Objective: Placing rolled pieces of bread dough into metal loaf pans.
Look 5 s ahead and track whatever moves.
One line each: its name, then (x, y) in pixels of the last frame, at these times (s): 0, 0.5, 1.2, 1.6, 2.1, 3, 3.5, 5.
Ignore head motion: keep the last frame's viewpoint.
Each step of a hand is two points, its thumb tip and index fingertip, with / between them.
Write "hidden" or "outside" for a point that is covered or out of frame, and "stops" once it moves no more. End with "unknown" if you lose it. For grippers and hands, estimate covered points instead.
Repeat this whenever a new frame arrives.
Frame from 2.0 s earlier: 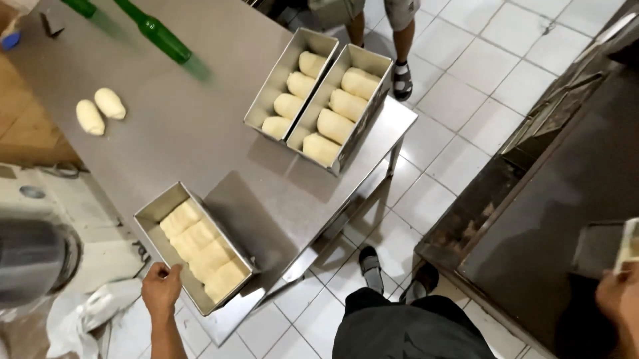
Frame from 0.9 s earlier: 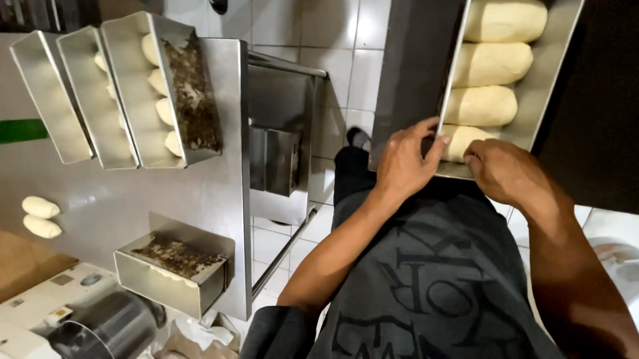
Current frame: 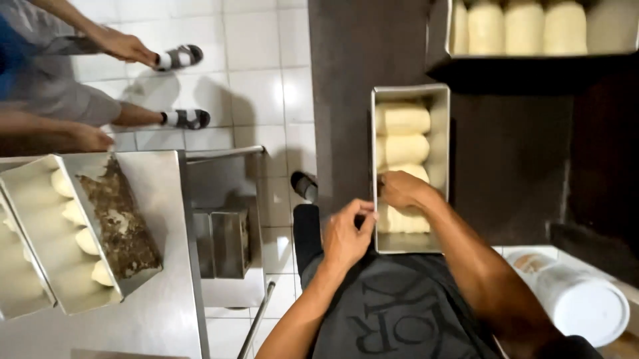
metal loaf pan with four dough rolls: (410, 168) (424, 179) (421, 171) (409, 178) (412, 173) (436, 175) (433, 163) (437, 162)
left hand: (376, 208)/(372, 202) (378, 221)/(377, 214) (377, 211)/(374, 205) (373, 216)/(369, 211) (384, 218)/(383, 210) (394, 218)/(393, 212) (394, 196)/(388, 189) (392, 197)/(388, 187)
right hand: (386, 185)/(387, 182) (401, 130)/(401, 124) (409, 194)/(412, 195) (392, 237)/(395, 233) (407, 232)/(413, 228) (425, 239)/(428, 240) (401, 218)/(409, 218) unknown

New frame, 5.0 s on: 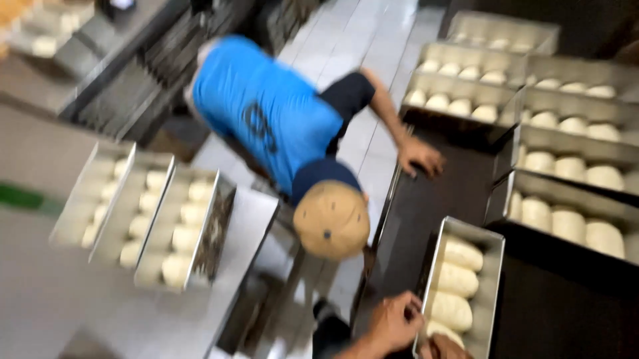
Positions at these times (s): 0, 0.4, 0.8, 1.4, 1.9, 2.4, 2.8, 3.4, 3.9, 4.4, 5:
metal loaf pan with four dough rolls: (459, 294) (463, 300) (464, 301) (464, 304) (463, 304) (455, 301) (452, 311) (459, 310) (450, 319) (462, 312) (457, 322)
left hand: (421, 316)/(418, 308) (425, 318)/(420, 311) (429, 322)/(424, 314) (429, 324)/(423, 315) (428, 323)/(423, 317) (425, 327)/(421, 320) (426, 325)/(423, 319) (425, 328)/(423, 325) (425, 323)/(419, 318) (433, 329)/(427, 324) (432, 333)/(426, 328)

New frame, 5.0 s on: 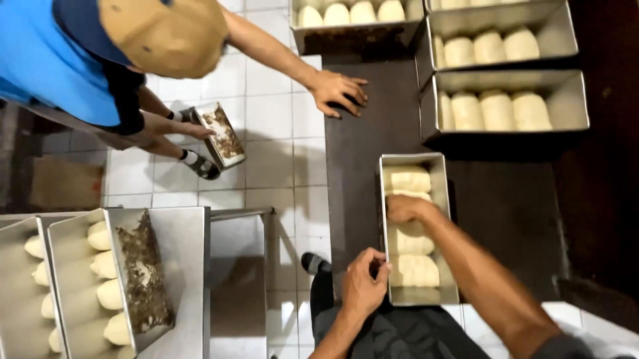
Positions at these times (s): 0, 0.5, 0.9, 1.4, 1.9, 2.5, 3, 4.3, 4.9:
metal loaf pan with four dough rolls: (417, 229) (417, 238) (414, 242) (403, 206) (412, 205) (406, 196) (423, 214) (412, 183) (420, 196)
left hand: (389, 263)/(383, 260) (390, 265)/(384, 260) (405, 229)/(414, 208) (427, 193)/(436, 191) (385, 185)/(377, 183) (382, 205)/(378, 198) (389, 212)/(386, 205) (386, 196)/(379, 192) (387, 200)/(381, 195)
right hand: (390, 213)/(391, 212) (393, 185)/(393, 187) (391, 215)/(391, 213) (412, 261)/(417, 268) (435, 232)/(436, 237) (381, 192)/(379, 192) (394, 166)/(393, 167) (405, 236)/(404, 238) (394, 189)/(392, 188)

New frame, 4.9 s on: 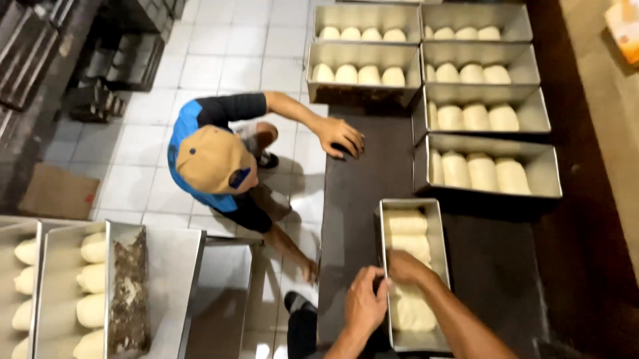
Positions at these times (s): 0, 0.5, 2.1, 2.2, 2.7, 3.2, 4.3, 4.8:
metal loaf pan with four dough rolls: (415, 274) (415, 280) (416, 276) (412, 272) (419, 280) (427, 291) (410, 259) (406, 260)
left hand: (385, 278)/(379, 273) (385, 280)/(379, 275) (386, 284)/(379, 279) (383, 283)/(377, 278) (389, 290)/(382, 284) (396, 301)/(389, 295) (399, 227)/(398, 221) (379, 286)/(374, 269)
right hand: (389, 264)/(387, 262) (385, 225)/(384, 228) unknown

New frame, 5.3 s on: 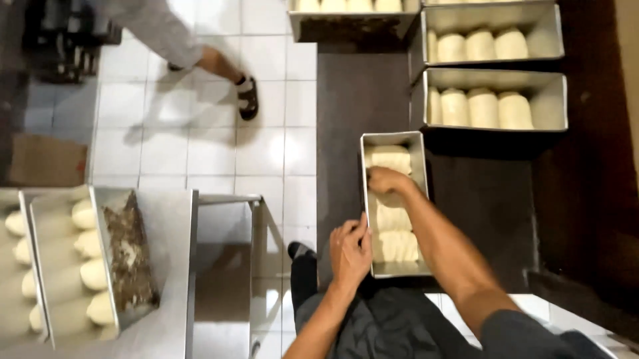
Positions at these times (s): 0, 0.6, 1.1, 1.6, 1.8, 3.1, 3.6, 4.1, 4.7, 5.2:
left hand: (369, 236)/(367, 221) (367, 234)/(366, 218) (366, 224)/(365, 210) stops
right hand: (373, 192)/(375, 190) (374, 163)/(378, 164) (385, 190)/(388, 189) (383, 244)/(387, 244) (375, 247)/(376, 247) (379, 250)/(380, 248) (377, 249)/(378, 247) (375, 246)/(379, 246) (374, 252)/(371, 247) (376, 203)/(373, 201)

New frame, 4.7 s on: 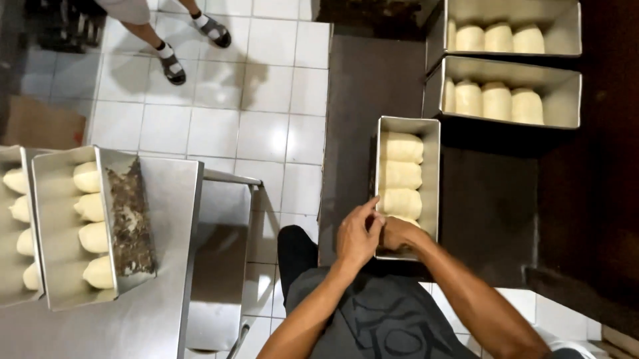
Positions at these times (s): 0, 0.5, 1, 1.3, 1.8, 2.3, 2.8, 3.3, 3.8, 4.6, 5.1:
metal loaf pan with four dough rolls: (406, 189) (411, 203) (411, 206) (410, 193) (402, 192) (406, 191) (396, 193) (403, 203) (414, 205) (417, 200) (413, 208)
left hand: (382, 221)/(380, 201) (379, 222)/(379, 209) (373, 225)/(373, 219) (376, 217)/(376, 207) (383, 213)/(381, 203) (422, 240)/(410, 238) (381, 172)/(380, 163) (375, 197)/(369, 194) (382, 199)/(378, 195) (390, 208)/(388, 201) (387, 206)/(383, 202)
right hand: (379, 241)/(376, 236) (386, 193)/(382, 191) (384, 150)/(378, 153) (390, 177)/(382, 177) (374, 231)/(369, 230) (446, 228)/(441, 236) (459, 248)/(454, 254) (457, 250)/(452, 256) (458, 238)/(452, 242) (407, 152)/(405, 158) (390, 186)/(393, 191)

